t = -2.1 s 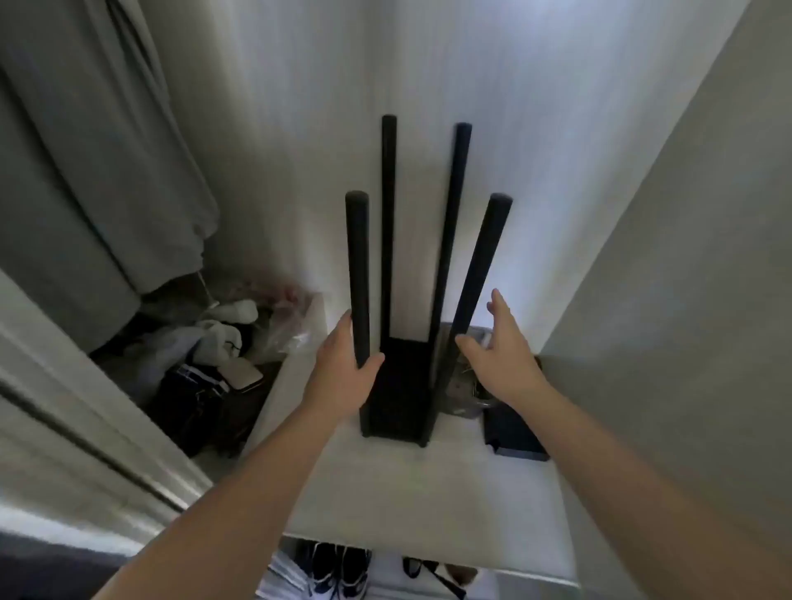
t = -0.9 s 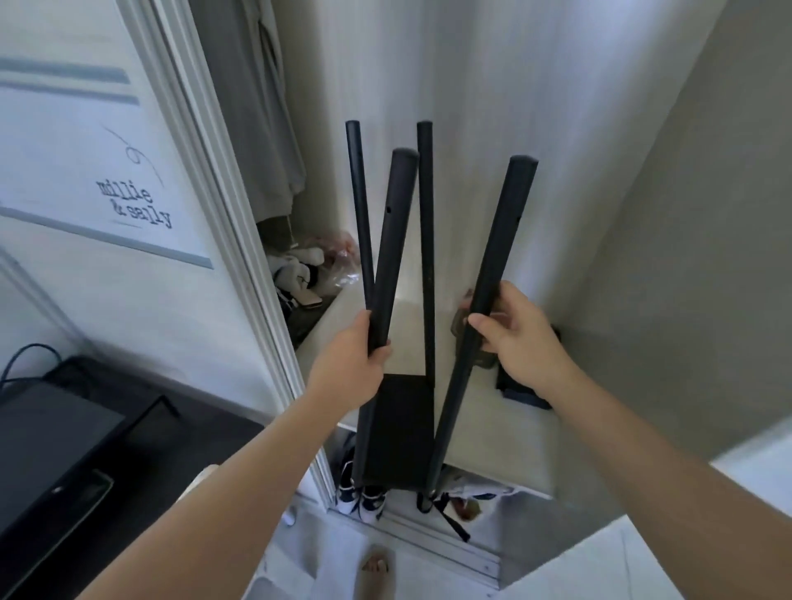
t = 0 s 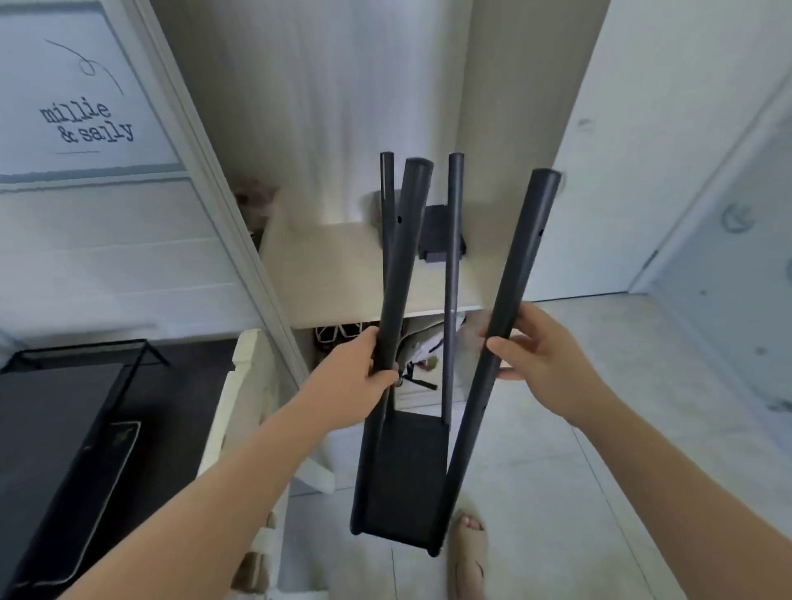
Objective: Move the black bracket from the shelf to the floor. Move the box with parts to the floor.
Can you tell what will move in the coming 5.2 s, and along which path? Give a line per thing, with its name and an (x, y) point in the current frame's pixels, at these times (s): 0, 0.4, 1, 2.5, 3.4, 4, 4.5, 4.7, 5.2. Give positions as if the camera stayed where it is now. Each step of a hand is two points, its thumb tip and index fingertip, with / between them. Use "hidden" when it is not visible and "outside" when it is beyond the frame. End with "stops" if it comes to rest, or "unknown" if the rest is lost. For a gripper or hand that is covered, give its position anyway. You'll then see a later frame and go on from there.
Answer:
black four-legged bracket: (415, 430) (499, 531) outside (651, 507) (624, 546) (634, 557) stops
left hand: (396, 370)/(394, 354) (521, 467)/(525, 449) outside outside (694, 462)/(704, 466) (752, 491)/(741, 477) (695, 461)/(678, 410) (615, 415)/(591, 366) (415, 323)/(398, 294)
right hand: (489, 340)/(486, 317) (649, 503)/(655, 481) outside outside outside outside (773, 502)/(782, 451) (673, 442)/(681, 391) (462, 312)/(471, 272)

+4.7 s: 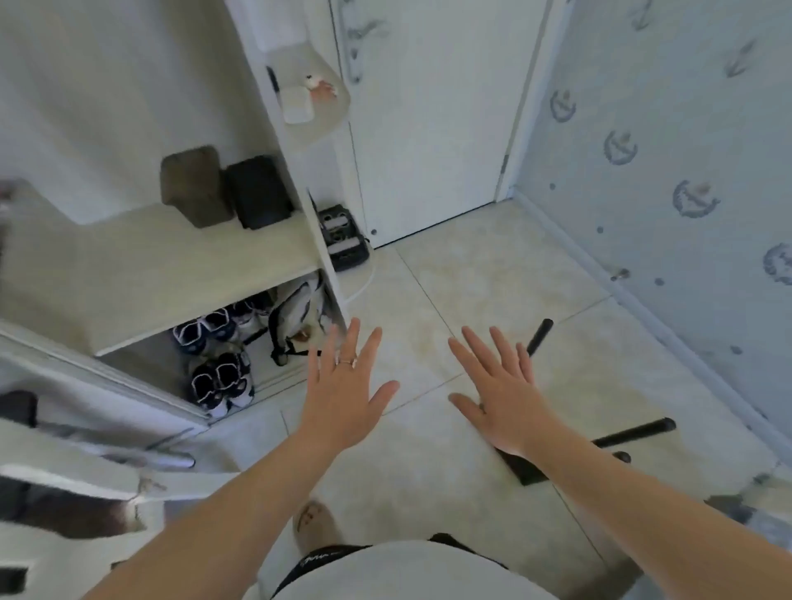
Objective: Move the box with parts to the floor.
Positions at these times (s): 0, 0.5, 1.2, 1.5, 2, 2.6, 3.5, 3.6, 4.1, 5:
translucent plastic box with screws: (196, 187) (196, 187) (196, 187) (196, 187) (203, 181) (199, 223) (329, 362) (361, 382) (471, 530) (497, 554)
left hand: (393, 379)/(373, 329) (181, 330)/(163, 297) (166, 232)/(144, 223) (172, 201)/(161, 217) (178, 194)/(176, 194) (137, 225)/(137, 216) (270, 306)/(285, 306) (314, 324)/(321, 318) (439, 458)/(444, 463) (493, 515)/(494, 516)
right hand: (450, 390)/(455, 334) (229, 304)/(226, 254) (188, 196)/(195, 172) (194, 181)/(213, 164) (199, 177)/(217, 171) (196, 186)/(221, 181) (363, 357)/(369, 355) (396, 395)/(400, 390) outside (511, 599)/outside

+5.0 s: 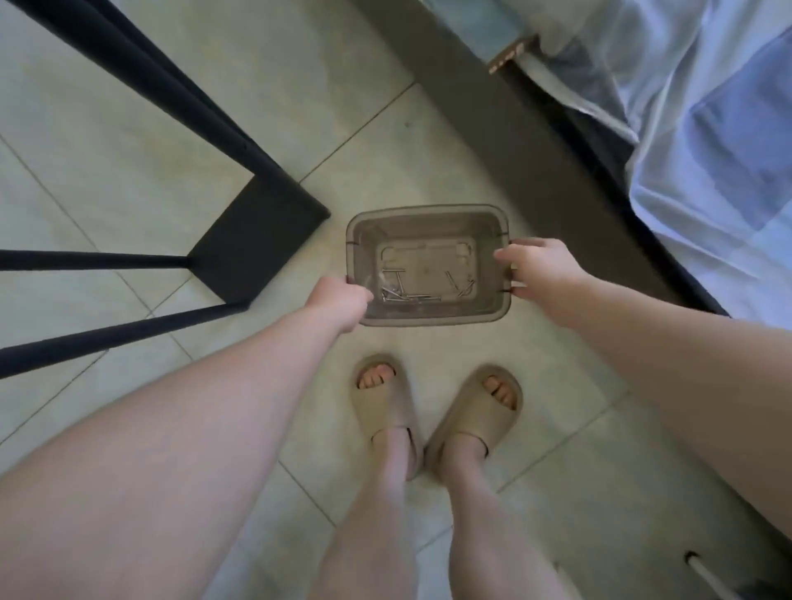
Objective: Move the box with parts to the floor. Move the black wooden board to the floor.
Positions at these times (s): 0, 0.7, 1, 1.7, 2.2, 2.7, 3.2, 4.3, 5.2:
translucent plastic box with screws: (428, 265) (416, 225) stops
left hand: (367, 294)/(368, 294) (378, 261)/(354, 245) (366, 289)/(317, 242) unknown
right hand: (493, 254)/(504, 248) (473, 217)/(488, 205) (529, 203)/(541, 149) unknown

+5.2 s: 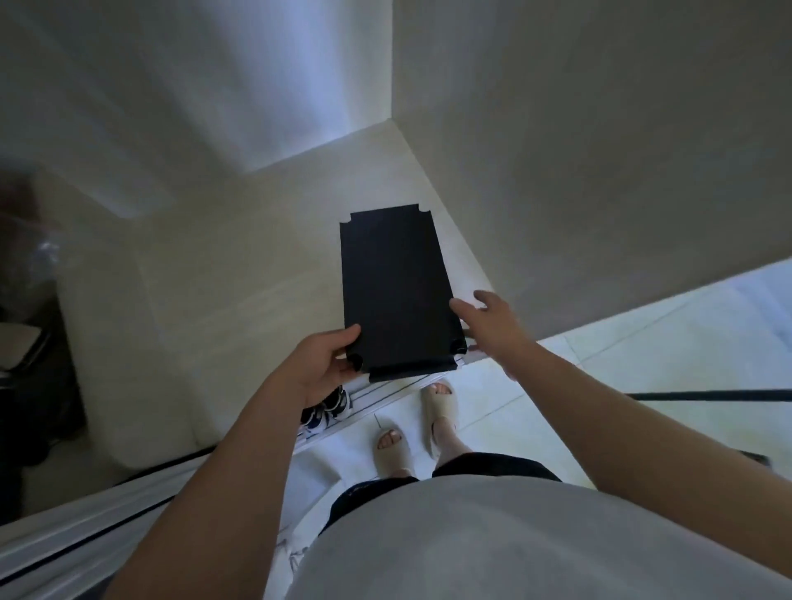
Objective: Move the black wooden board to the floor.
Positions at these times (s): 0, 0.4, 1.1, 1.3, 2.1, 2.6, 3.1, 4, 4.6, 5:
black board with notched corners: (398, 289) (436, 380) (651, 594) outside outside (625, 557) (570, 484) (556, 471) stops
left hand: (361, 331)/(372, 335) (396, 425)/(407, 423) outside outside (710, 584)/(693, 570) (615, 511)/(609, 507) (549, 453)/(547, 447) (583, 482)/(582, 459) (726, 569)/(724, 525) (767, 551)/(756, 492)
right hand: (452, 298)/(470, 295) (478, 405)/(475, 414) outside outside outside outside (594, 524)/(598, 522) (605, 524)/(610, 524) outside outside

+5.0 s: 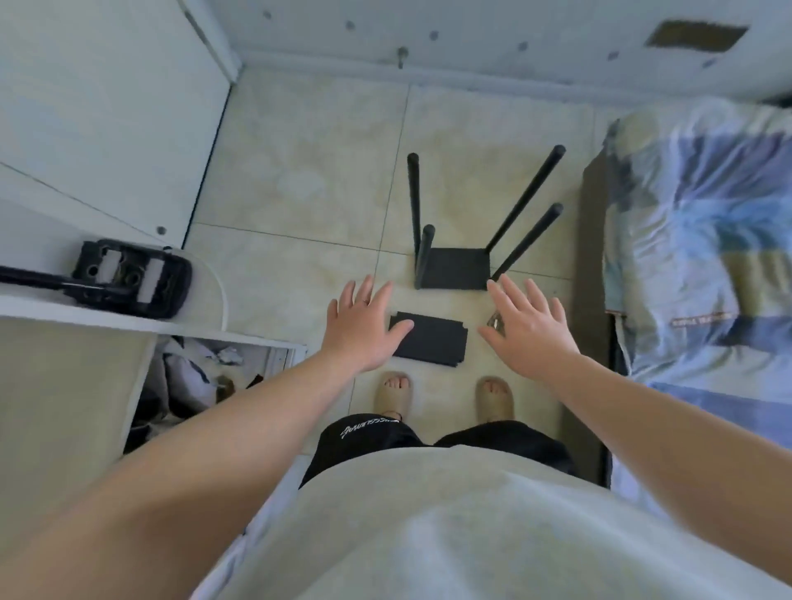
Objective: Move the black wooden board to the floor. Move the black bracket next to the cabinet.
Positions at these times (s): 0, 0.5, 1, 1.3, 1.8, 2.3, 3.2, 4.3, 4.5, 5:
black four-legged bracket: (458, 260) (458, 260) (458, 260) (458, 260) (458, 260) (458, 260) (454, 266) (403, 437) (400, 434) (391, 421)
left hand: (407, 319)/(387, 281) (408, 411)/(359, 398) (363, 405)/(332, 402) (354, 396)/(331, 393) (393, 385)/(363, 381) (465, 283)/(424, 281) (438, 270)/(430, 268) (417, 551)/(417, 563) (415, 547)/(412, 559) (415, 519)/(398, 522)
right hand: (481, 321)/(493, 277) (443, 345)/(419, 303) (374, 378)/(357, 356) (365, 367)/(352, 349) (415, 364)/(400, 341) (523, 298)/(520, 264) (542, 232)/(545, 230) (448, 429)/(432, 430) (440, 423)/(432, 427) (433, 403)/(423, 399)

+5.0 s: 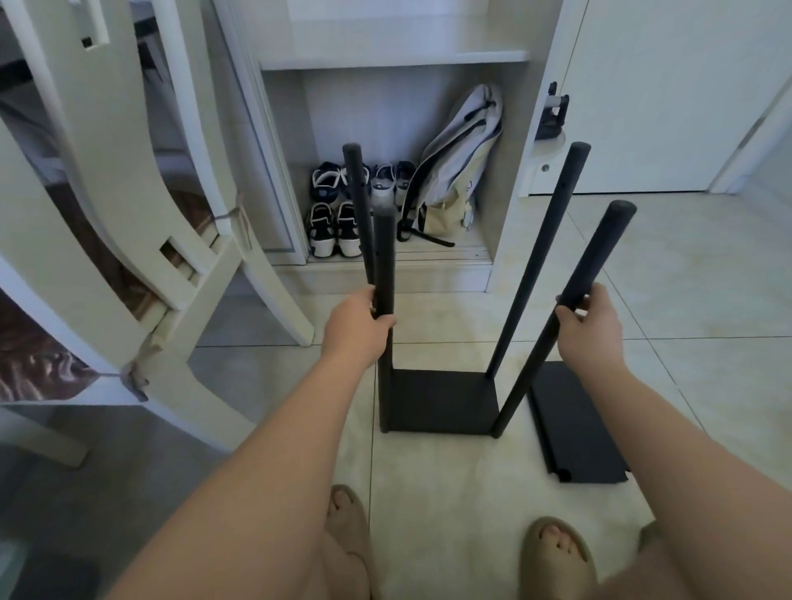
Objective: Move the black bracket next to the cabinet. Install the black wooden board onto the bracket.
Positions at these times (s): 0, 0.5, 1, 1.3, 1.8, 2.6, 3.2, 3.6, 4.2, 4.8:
black board with notched corners: (575, 423) (575, 423) (575, 423) (575, 423) (612, 410) (745, 372) outside (715, 74) (525, 63) (588, 71)
left hand: (392, 313)/(383, 293) (401, 359)/(372, 358) (565, 435)/(541, 421) (578, 434)/(544, 421) (602, 424)/(585, 413) (707, 389)/(705, 356) outside (500, 57)/outside (477, 196)/(481, 208) (510, 178)/(506, 194)
right hand: (567, 309)/(568, 293) (566, 323)/(580, 296) (628, 408)/(639, 373) (625, 415)/(632, 390) (633, 422)/(636, 427) (778, 395)/(766, 398) outside (772, 146)/(781, 145) (534, 116)/(538, 118) (600, 139)/(590, 142)

